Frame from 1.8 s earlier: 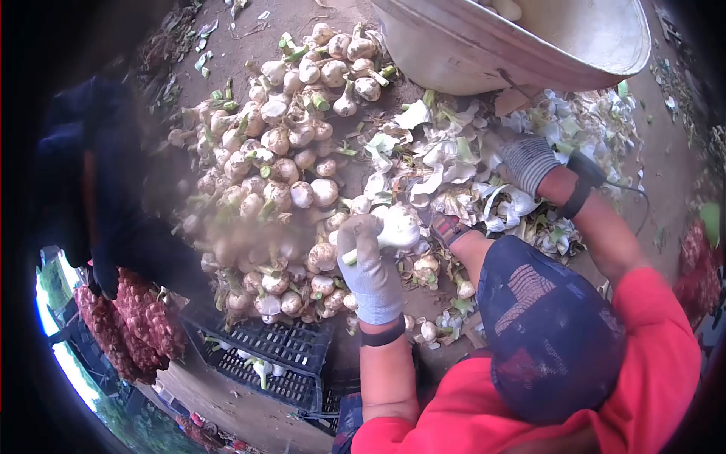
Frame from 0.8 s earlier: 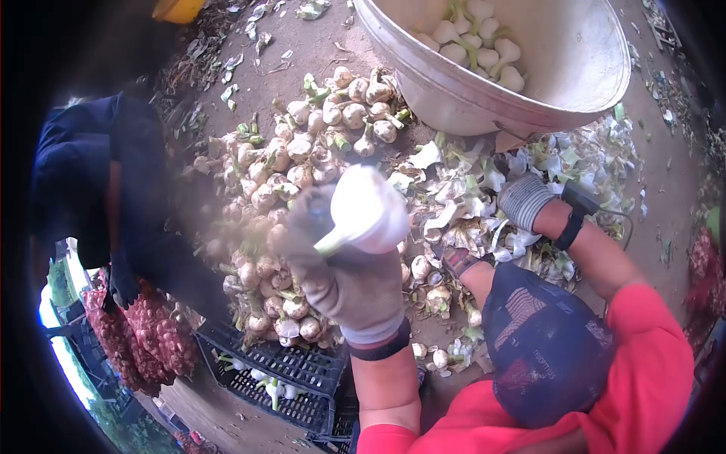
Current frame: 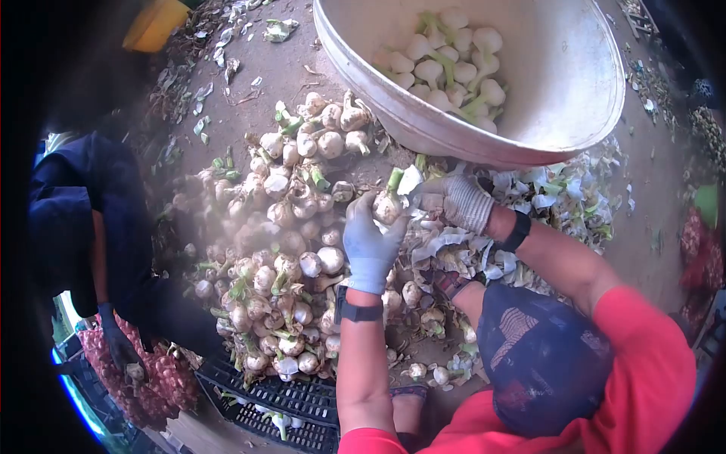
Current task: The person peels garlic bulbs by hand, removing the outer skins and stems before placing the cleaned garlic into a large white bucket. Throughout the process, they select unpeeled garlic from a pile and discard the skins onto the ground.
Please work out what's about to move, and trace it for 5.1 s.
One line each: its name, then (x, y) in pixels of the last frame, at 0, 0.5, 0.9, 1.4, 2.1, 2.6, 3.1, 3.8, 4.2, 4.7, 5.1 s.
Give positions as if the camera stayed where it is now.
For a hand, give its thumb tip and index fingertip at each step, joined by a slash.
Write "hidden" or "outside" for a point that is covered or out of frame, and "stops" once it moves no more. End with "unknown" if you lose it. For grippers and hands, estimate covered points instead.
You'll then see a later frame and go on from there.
garlic bulb: (387, 207) (410, 269) (392, 264) (397, 324) hidden hidden hidden hidden hidden hidden hidden
garlic bulb: (343, 192) (343, 192) (343, 192) (343, 192) (343, 192) (332, 196) (389, 284) (408, 281) (390, 274) (388, 258) (392, 292)
left hand: (401, 218)/(375, 194) (419, 281)/(397, 251) (381, 280)/(364, 265) (342, 323)/(368, 309) (458, 310)/(441, 272) (355, 271)/(323, 261) (405, 282)/(373, 254) (406, 284)/(394, 273) (371, 280)/(380, 273) (410, 275)/(409, 256) (378, 305)/(375, 297)
right hand: (418, 203)/(416, 206) (418, 256)/(424, 258) (428, 272)/(425, 274) (450, 287)/(449, 277) (445, 286)/(426, 247) (342, 208)/(332, 200) (391, 261)/(393, 268) (420, 281)/(426, 271) (477, 213)/(475, 223) (416, 264)/(411, 251) (452, 242)/(450, 236)

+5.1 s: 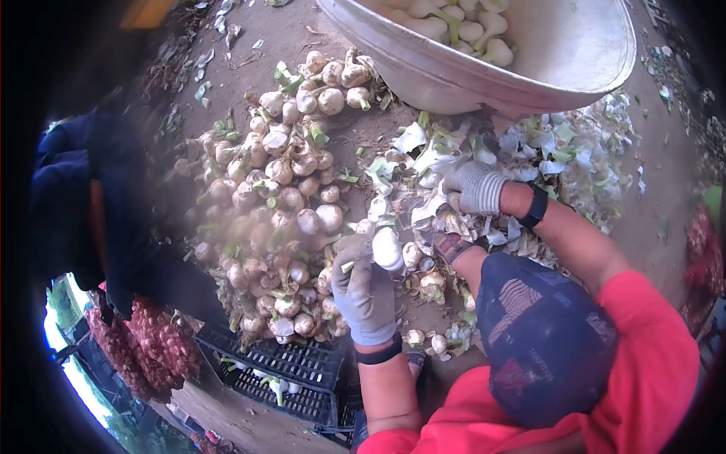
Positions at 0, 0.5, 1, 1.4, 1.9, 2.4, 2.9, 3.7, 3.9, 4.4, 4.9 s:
garlic bulb: (387, 249) (485, 45) hidden hidden hidden hidden hidden hidden hidden hidden hidden
garlic bulb: (330, 194) (357, 204) (394, 219) (403, 215) (414, 226) (407, 222) (411, 215) (404, 221) (400, 216) (483, 7) hidden
left hand: (369, 258)/(366, 249) (348, 200)/(340, 186) (403, 225)/(385, 203) (408, 225)/(391, 199) (420, 234)/(407, 204) (413, 231)/(394, 203) (388, 193)/(426, 186) (380, 234)/(382, 221) (381, 231)/(379, 215) (353, 165)/(317, 143) (364, 182)/(362, 177)
right hand: (453, 201)/(452, 196) (449, 205)/(429, 191) (404, 212)/(397, 196) (407, 202)/(410, 205) (415, 211)/(414, 211) (431, 207)/(427, 212) (435, 212)/(429, 213) (469, 158)/(450, 166) (453, 211)/(436, 168) (433, 205)/(418, 198) (418, 191)/(403, 160)

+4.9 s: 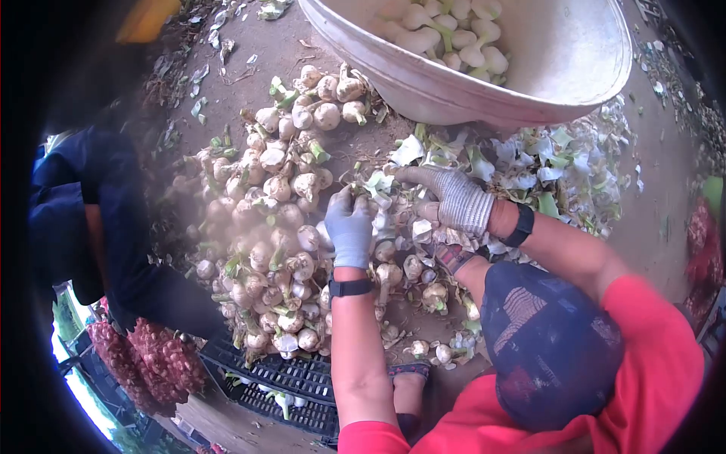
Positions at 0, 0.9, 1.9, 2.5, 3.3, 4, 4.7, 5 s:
garlic bulb: hidden (409, 237) (385, 242) (398, 228) (399, 237) (346, 120) hidden hidden
garlic bulb: hidden hidden hidden hidden hidden hidden (381, 243) (396, 238)
left hand: (363, 198)/(361, 192) (423, 245)/(391, 212) (346, 249)/(358, 236) (403, 242)/(404, 224) (410, 268)/(424, 249) (322, 171)/(290, 142) (393, 249)/(364, 226) (415, 245)/(374, 215)
right hand: (417, 206)/(400, 175) (416, 227)/(420, 228) (475, 191)/(479, 171) (427, 231)/(417, 215) (420, 241)/(421, 230) (438, 201)/(418, 190) (400, 258)/(374, 217) (396, 221)/(397, 222)

